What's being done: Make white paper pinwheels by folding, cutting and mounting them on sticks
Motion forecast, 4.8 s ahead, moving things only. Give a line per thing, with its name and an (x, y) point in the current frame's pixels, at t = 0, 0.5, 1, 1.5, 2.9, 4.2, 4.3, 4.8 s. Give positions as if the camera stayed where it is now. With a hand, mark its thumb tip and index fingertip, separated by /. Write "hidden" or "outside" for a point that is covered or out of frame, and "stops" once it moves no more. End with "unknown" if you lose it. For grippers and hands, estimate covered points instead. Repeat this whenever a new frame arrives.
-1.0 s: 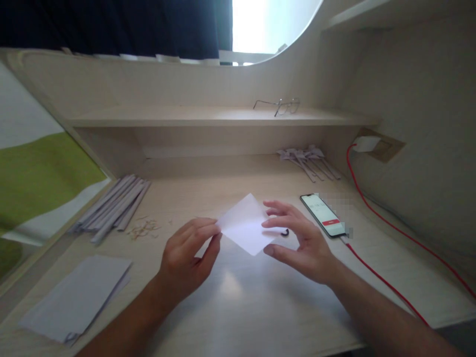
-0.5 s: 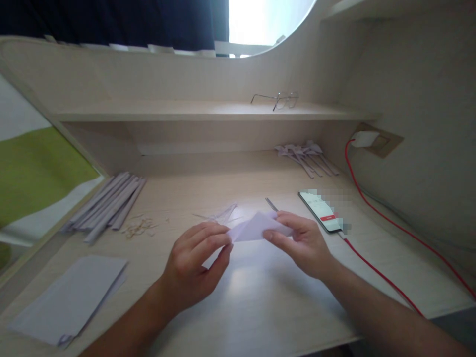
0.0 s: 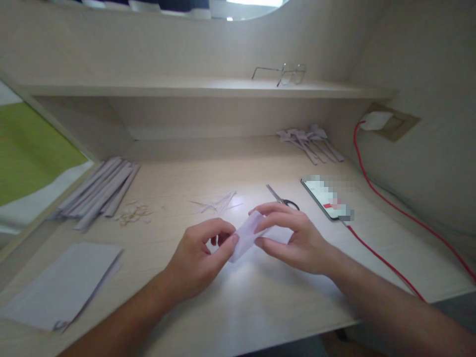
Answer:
white paper square: (248, 235) (248, 220) (249, 237) (249, 240) (253, 239) (250, 243) (250, 255) (241, 301)
left hand: (235, 238)/(237, 245) (235, 231)/(235, 239) (243, 237)/(246, 243) (245, 241)/(245, 247) (246, 245)/(247, 244) (228, 262)/(237, 255) (224, 280)/(233, 279) (225, 327)/(228, 330)
right hand: (259, 240)/(256, 235) (266, 217)/(263, 221) (263, 227)/(263, 230) (260, 231)/(261, 231) (259, 227)/(258, 227) (263, 243)/(257, 239) (267, 257)/(258, 252) (251, 297)/(257, 300)

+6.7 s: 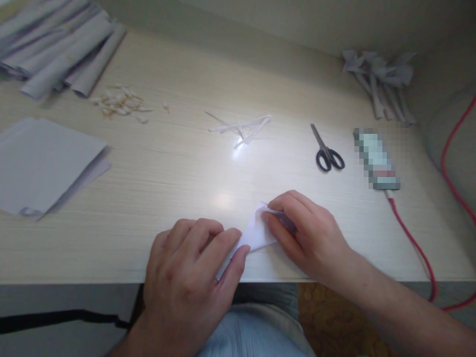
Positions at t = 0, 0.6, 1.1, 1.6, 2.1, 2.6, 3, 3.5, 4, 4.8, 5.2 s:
white paper square: (256, 231) (255, 233) (255, 232) (258, 230) (260, 232) (261, 233) (261, 246) (268, 235) (269, 266) (289, 171) (274, 187)
left hand: (236, 247)/(237, 240) (237, 248)/(239, 241) (233, 245)/(242, 237) (229, 254)/(254, 239) (230, 259)/(259, 253) (232, 268)/(257, 261) (236, 283)/(254, 266) (234, 288)/(254, 271) (236, 312)/(257, 312) (298, 163)/(277, 169) (285, 179)/(259, 188)
right hand: (270, 216)/(268, 218) (270, 217)/(268, 218) (270, 216)/(268, 218) (268, 216)/(267, 217) (269, 212)/(268, 212) (268, 208)/(266, 209) (265, 263)/(262, 237) (255, 301)/(269, 245) (280, 287)/(286, 257) (322, 137)/(310, 155) (296, 134)/(295, 158)

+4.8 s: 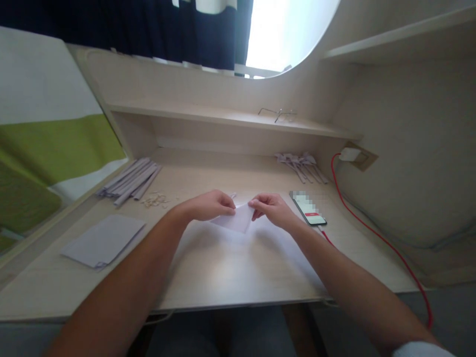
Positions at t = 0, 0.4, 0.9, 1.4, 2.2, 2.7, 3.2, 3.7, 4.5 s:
white paper square: (238, 220) (233, 230) (221, 209) (220, 207) (212, 203) (214, 203) (212, 202) (213, 203) (213, 208)
black-handled scissors: (272, 207) (272, 207) (271, 206) (270, 210) (241, 219) (240, 220) stops
left hand: (237, 215)/(233, 220) (236, 224)/(227, 233) (223, 206)/(223, 207) (224, 211)/(227, 210) (217, 199)/(214, 208) (221, 205)/(217, 211) (224, 205)/(217, 214) (225, 205)/(218, 214) (219, 198)/(218, 208)
right hand: (246, 203)/(249, 211) (236, 203)/(243, 214) (272, 212)/(276, 214) (277, 215)/(277, 218) (237, 225)/(243, 230) (234, 230)/(242, 231) (234, 232)/(241, 233) (235, 231)/(241, 233) (235, 231)/(246, 235)

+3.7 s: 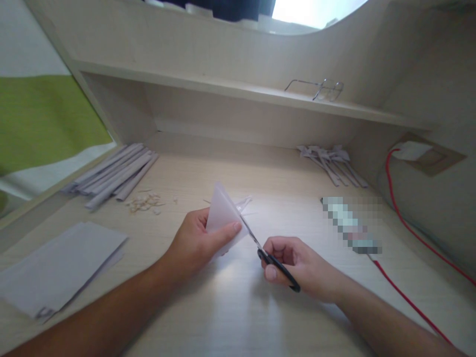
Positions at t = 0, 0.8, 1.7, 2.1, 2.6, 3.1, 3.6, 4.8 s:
white paper square: (224, 219) (223, 229) (230, 242) (229, 242) (230, 243) (229, 243) (231, 246) (238, 253)
left hand: (243, 226)/(230, 237) (234, 214)/(231, 227) (242, 223)/(237, 239) (242, 222)/(238, 238) (242, 222)/(237, 238) (242, 223)/(237, 239) (245, 228)/(239, 244) (242, 225)/(232, 242)
right hand: (261, 279)/(266, 270) (257, 270)/(272, 273) (258, 275)/(273, 271) (258, 271)/(273, 270) stops

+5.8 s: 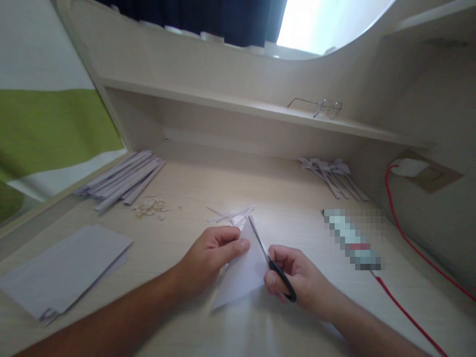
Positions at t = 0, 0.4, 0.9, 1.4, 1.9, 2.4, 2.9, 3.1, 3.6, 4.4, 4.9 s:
white paper square: (242, 270) (242, 270) (243, 271) (246, 271) (250, 252) (259, 236) (262, 238) (264, 241) (264, 241) (264, 241) (255, 267)
black-handled scissors: (271, 264) (270, 261) (270, 262) (271, 253) (284, 231) hidden hidden hidden hidden hidden (285, 239)
left hand: (253, 242)/(236, 258) (253, 242)/(239, 258) (256, 245)/(242, 261) (256, 246)/(241, 260) (249, 232)/(233, 254) (248, 230)/(245, 245) (254, 233)/(251, 247) (254, 233)/(253, 252) (253, 235)/(253, 249) (251, 235)/(256, 251) (261, 255)/(259, 250)
right hand: (259, 280)/(272, 277) (257, 277)/(271, 277) (258, 276)/(269, 277) (259, 266)/(272, 269) (285, 237)/(292, 238) (283, 238)/(277, 243) (280, 245)/(273, 256) (280, 245)/(275, 257) (283, 241)/(278, 258) (281, 251)/(273, 260) (266, 266)/(276, 275)

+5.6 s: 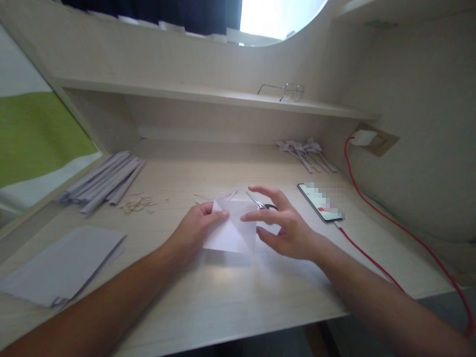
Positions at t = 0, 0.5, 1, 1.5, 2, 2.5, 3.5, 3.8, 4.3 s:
white paper square: (231, 226) (236, 228) (236, 233) (233, 228) (237, 237) (234, 232) (231, 236) (236, 244) (236, 243)
left hand: (234, 215)/(236, 214) (237, 220)/(236, 231) (238, 223)/(241, 234) (231, 212)/(232, 215) (237, 220)/(239, 225) (231, 215)/(235, 219) (234, 225)/(238, 230) (240, 228)/(248, 236) (237, 229)/(245, 238)
right hand: (260, 227)/(245, 221) (249, 236)/(247, 236) (247, 232)/(251, 234) (247, 228)/(256, 235) (246, 229)/(246, 234) (244, 243)/(244, 242) (244, 244)/(239, 246) (245, 236)/(242, 236) (247, 230)/(249, 234)

